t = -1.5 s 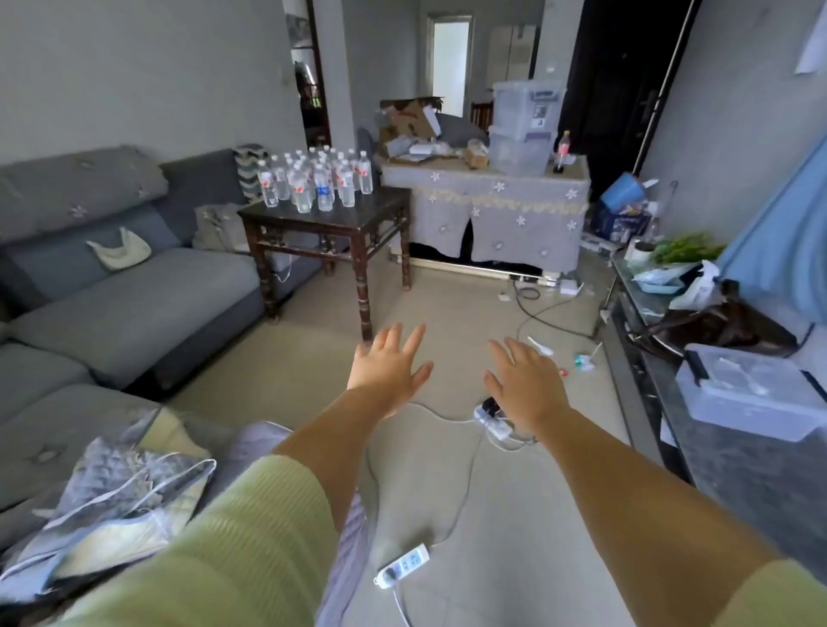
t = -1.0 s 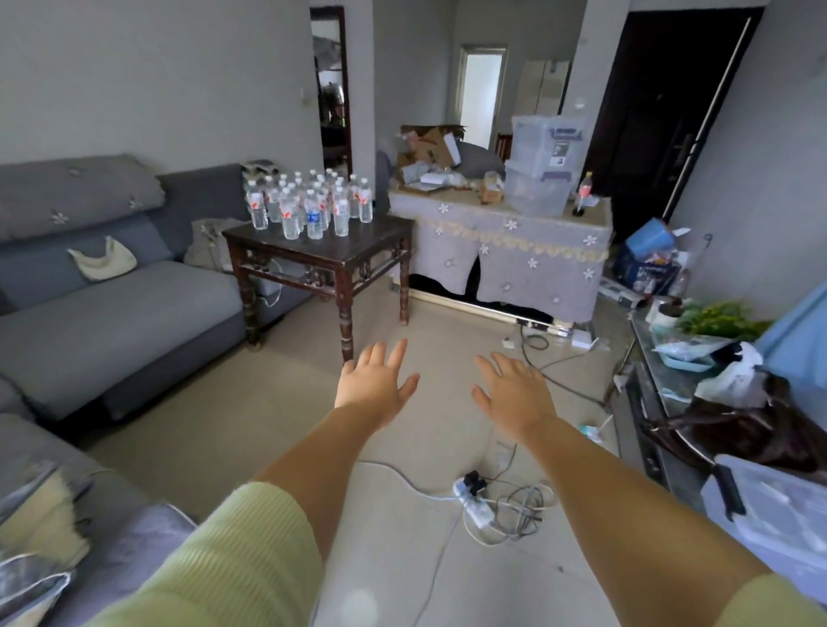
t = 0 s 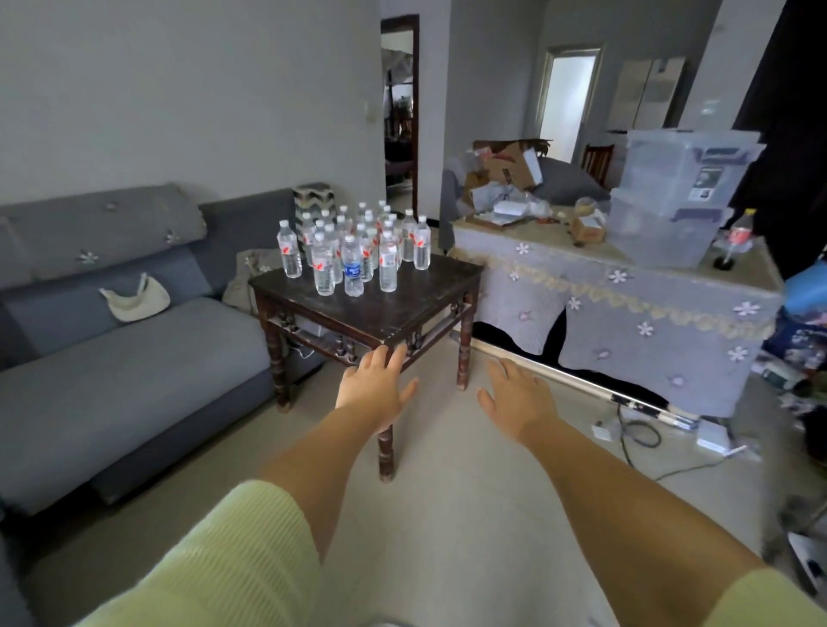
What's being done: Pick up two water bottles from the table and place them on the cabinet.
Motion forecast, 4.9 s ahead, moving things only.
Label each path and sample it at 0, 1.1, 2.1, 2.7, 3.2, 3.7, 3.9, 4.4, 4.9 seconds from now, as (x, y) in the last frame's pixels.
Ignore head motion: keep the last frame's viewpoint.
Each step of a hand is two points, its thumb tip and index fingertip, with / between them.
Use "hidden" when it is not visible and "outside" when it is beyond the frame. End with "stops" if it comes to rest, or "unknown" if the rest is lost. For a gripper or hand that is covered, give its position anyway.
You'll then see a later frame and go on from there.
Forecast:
blue-label water bottle: (351, 266) (351, 266) (349, 269) (375, 269) (453, 246) (557, 260) (605, 268) (721, 332) (794, 450)
red-label water bottle: (388, 262) (388, 262) (384, 263) (406, 264) (494, 247) (599, 271) (651, 291) (749, 377) (733, 478)
left hand: (415, 375)/(399, 339) (382, 258)/(369, 247) (360, 267)/(344, 270) (384, 267)/(372, 268) (463, 246)/(455, 247) (566, 261)/(558, 262) (613, 270)/(608, 271) (722, 338)/(732, 338) (776, 454)/(811, 467)
right hand: (480, 387)/(489, 358) (416, 252)/(418, 242) (381, 271)/(383, 261) (399, 267)/(406, 264) (483, 248)/(498, 249) (586, 266)/(609, 274) (634, 285)/(659, 299) (730, 364)/(759, 390) (725, 467)/(742, 487)

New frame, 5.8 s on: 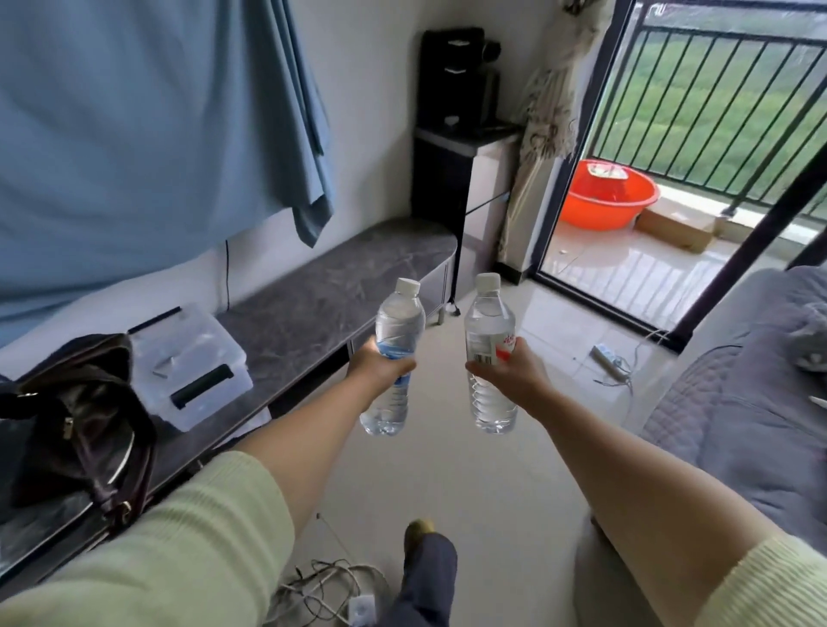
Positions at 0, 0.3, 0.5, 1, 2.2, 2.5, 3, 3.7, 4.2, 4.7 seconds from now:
blue-label water bottle: (394, 357) (409, 273) (415, 241) (447, 200) (401, 186) (397, 195) (396, 206) (399, 195) stops
red-label water bottle: (490, 354) (486, 273) (487, 243) (505, 199) (433, 180) (420, 192) (414, 202) (413, 195) stops
left hand: (415, 360)/(402, 349) (427, 282)/(416, 275) (430, 246)/(419, 240) (459, 201)/(448, 199) (409, 189)/(401, 189) (407, 197)/(396, 199) (406, 208)/(395, 209) (391, 147)/(376, 140) (386, 105)/(372, 99) (395, 102)/(379, 95)
right hand: (466, 363)/(490, 351) (468, 283)/(488, 275) (470, 251)/(487, 246) (491, 205)/(503, 202) (427, 185)/(435, 185) (413, 199)/(421, 195) (408, 210)/(413, 205) (404, 140)/(404, 133) (402, 108)/(398, 101) (414, 100)/(406, 92)

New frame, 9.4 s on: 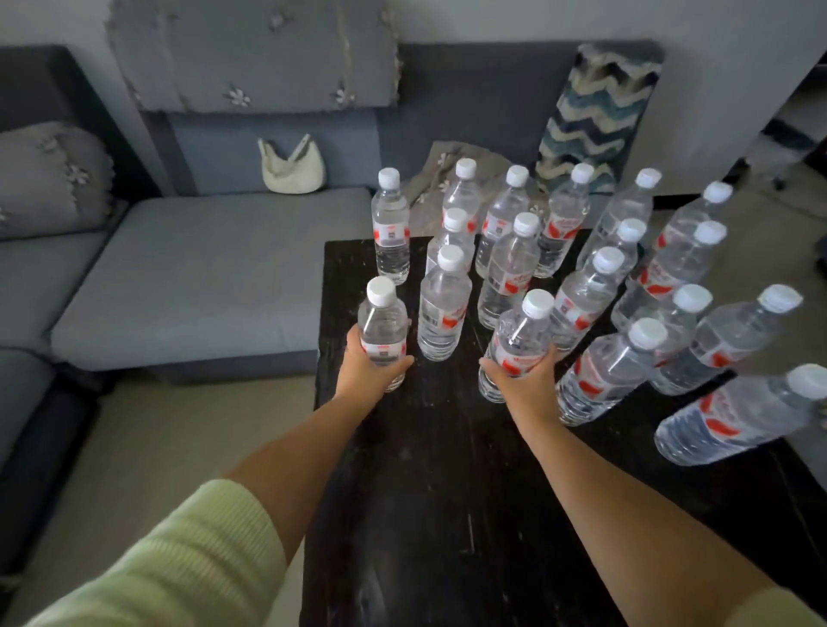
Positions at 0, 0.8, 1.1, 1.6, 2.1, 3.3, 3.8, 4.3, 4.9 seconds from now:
red-label water bottle: (382, 334) (427, 382) (527, 428) outside hidden hidden hidden hidden hidden
red-label water bottle: (517, 346) (524, 411) (638, 505) outside hidden hidden hidden hidden hidden
left hand: (411, 363)/(372, 328) (448, 403)/(427, 364) (538, 462)/(525, 406) outside unknown
right hand: (480, 362)/(540, 332) (498, 419)/(523, 395) (598, 506)/(639, 484) outside unknown

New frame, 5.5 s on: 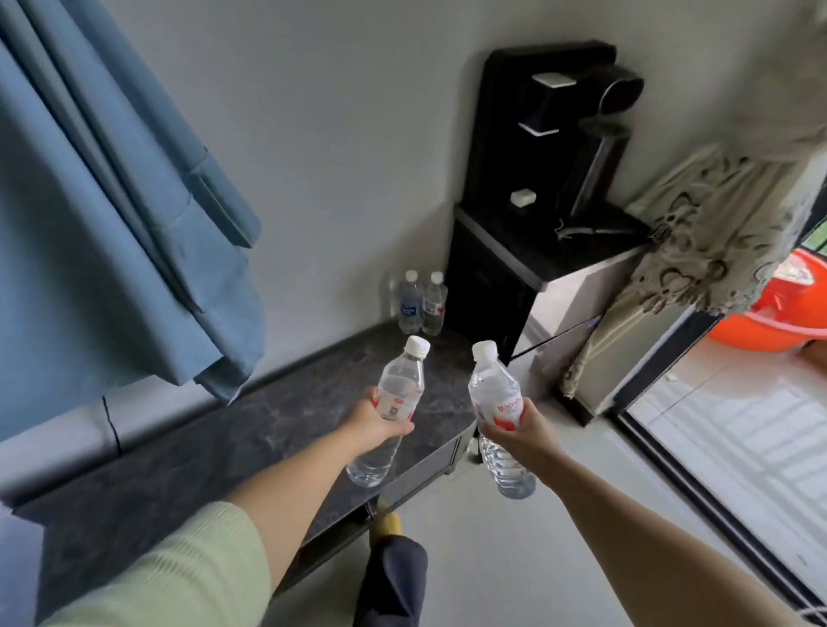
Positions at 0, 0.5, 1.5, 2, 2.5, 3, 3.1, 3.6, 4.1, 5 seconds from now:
red-label water bottle: (390, 411) (384, 319) (391, 318) (392, 316) (392, 316) (392, 316) (392, 316) (392, 316) hidden hidden
red-label water bottle: (500, 419) (443, 319) (420, 324) (417, 320) (417, 320) (417, 320) (417, 320) (417, 320) hidden hidden
left hand: (416, 426)/(390, 402) (399, 322)/(383, 312) (404, 319)/(389, 306) (398, 294)/(372, 277) (396, 193)/(393, 183) (390, 163)/(378, 150) (383, 166)/(367, 154) (358, 284)/(330, 278) outside unknown
right hand: (475, 428)/(498, 411) (426, 324)/(444, 316) (403, 326)/(424, 318) (407, 301)/(433, 291) (422, 196)/(440, 180) (427, 170)/(432, 151) (431, 176)/(432, 157) (395, 262)/(380, 246) outside unknown

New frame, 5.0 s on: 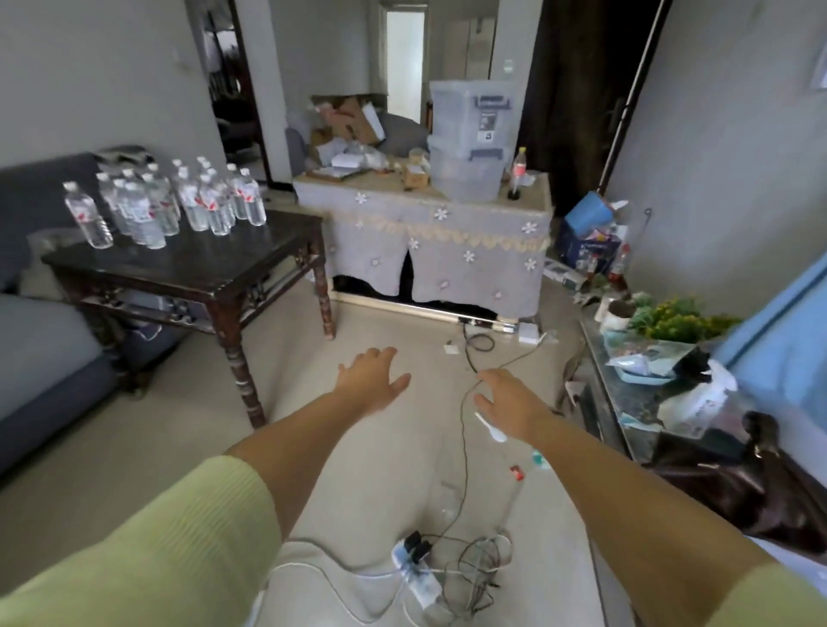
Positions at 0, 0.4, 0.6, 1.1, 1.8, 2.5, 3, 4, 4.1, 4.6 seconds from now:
red-label water bottle: (213, 206) (213, 206) (213, 206) (213, 206) (213, 206) (213, 206) (209, 207) (242, 211) (252, 210) (330, 204)
red-label water bottle: (252, 198) (252, 198) (252, 198) (252, 198) (252, 198) (252, 198) (247, 199) (274, 203) (284, 203) (364, 201)
left hand: (407, 376)/(392, 351) (344, 339)/(326, 326) (313, 311)/(298, 300) (251, 263)/(240, 261) (255, 216)/(242, 216) (223, 211)/(208, 215) (223, 210)/(201, 210) (252, 212)/(240, 214) (262, 211)/(250, 214) (340, 204)/(337, 209)
right hand: (475, 395)/(477, 374) (382, 357)/(385, 344) (350, 316)/(353, 305) (292, 268)/(297, 263) (284, 214)/(287, 212) (252, 207)/(257, 204) (240, 208)/(251, 200) (267, 206)/(278, 204) (277, 206)/(289, 204) (358, 201)/(372, 202)

